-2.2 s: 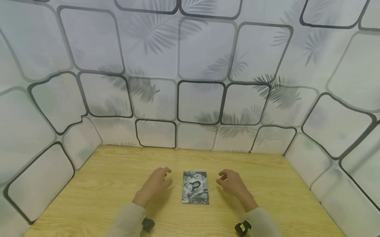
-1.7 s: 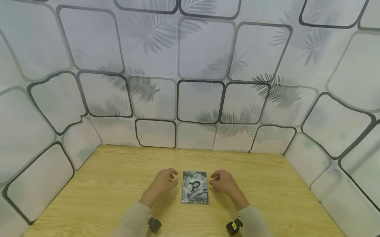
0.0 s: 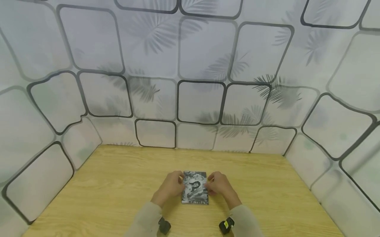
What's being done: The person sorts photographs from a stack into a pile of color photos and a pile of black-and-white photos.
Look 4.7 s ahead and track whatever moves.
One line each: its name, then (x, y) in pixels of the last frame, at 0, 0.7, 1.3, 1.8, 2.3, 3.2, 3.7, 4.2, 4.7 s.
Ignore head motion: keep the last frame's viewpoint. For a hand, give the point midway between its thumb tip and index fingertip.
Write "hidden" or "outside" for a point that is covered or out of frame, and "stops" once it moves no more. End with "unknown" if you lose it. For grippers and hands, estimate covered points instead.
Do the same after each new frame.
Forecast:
black-and-white photo of a woman: (195, 188) (194, 190) (194, 190) (194, 190) (196, 188) (194, 186) (188, 182) (181, 179) (173, 177)
left hand: (184, 182) (184, 184) (183, 184) (183, 184) (184, 184) (184, 182) (179, 177) (171, 175) (164, 173)
right hand: (207, 182) (206, 184) (206, 185) (205, 186) (207, 186) (204, 185) (199, 180) (192, 177) (184, 175)

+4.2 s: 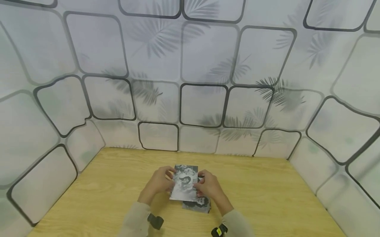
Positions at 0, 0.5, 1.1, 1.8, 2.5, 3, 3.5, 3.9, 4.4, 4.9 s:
black-and-white photo of a woman: (185, 182) (176, 181) (168, 179) (160, 178) (154, 178) (153, 181) (152, 181) stops
left hand: (175, 178) (167, 176) (159, 175) (152, 174) (144, 175) (142, 177) (142, 178) (141, 178) (141, 177) (146, 173)
right hand: (195, 180) (187, 178) (179, 177) (172, 176) (167, 177) (165, 178) (164, 181) (163, 182) (164, 182) (168, 177)

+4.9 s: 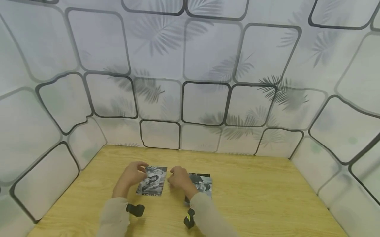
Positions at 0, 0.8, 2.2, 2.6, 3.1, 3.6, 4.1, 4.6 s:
black-and-white photo of two faces: (201, 188) (201, 188) (199, 191) (198, 192) (198, 191) (196, 186) (190, 183) (177, 181)
left hand: (148, 171) (179, 180) (188, 187) (189, 187) (189, 185) (187, 180) (180, 180) (167, 179)
right hand: (170, 175) (192, 173) (210, 183) (209, 184) (210, 184) (206, 184) (200, 180) (188, 178)

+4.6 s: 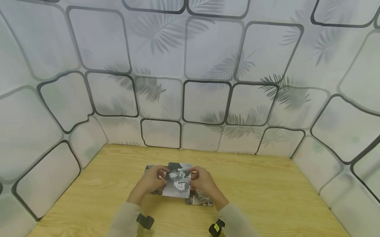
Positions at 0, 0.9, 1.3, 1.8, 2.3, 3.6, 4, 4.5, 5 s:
black-and-white photo of two faces: (178, 180) (163, 176) (160, 177) (156, 177) (154, 178) stops
left hand: (168, 178) (153, 175) (150, 175) (146, 175) (144, 177) (143, 178) (146, 175) stops
right hand: (188, 177) (173, 173) (171, 174) (168, 176) (166, 177) (166, 179) (168, 178) (166, 179) (165, 178)

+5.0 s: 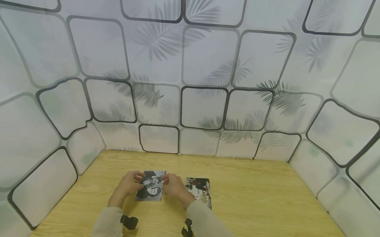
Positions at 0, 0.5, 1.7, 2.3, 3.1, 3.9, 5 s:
color photo of a person in white: (198, 192) (198, 192) (198, 192) (198, 192) (197, 194) (196, 193) (207, 194)
left hand: (144, 181) (145, 179) (181, 188) (186, 188) (188, 188) (187, 188) (197, 190)
right hand: (163, 184) (164, 182) (198, 180) (208, 184) (208, 184) (206, 186) (217, 189)

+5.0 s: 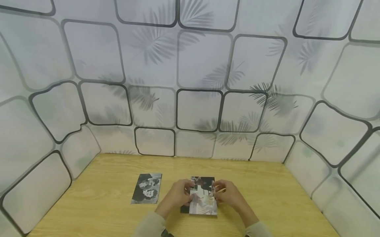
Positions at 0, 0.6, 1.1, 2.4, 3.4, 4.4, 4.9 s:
color photo of a person in white: (203, 196) (212, 192) (221, 191) (237, 191) (239, 193) stops
left hand: (193, 192) (202, 190) (209, 188) (224, 191) (227, 193) (228, 193) (219, 187)
right hand: (213, 191) (222, 188) (230, 186) (247, 186) (248, 187) (249, 187) (244, 182)

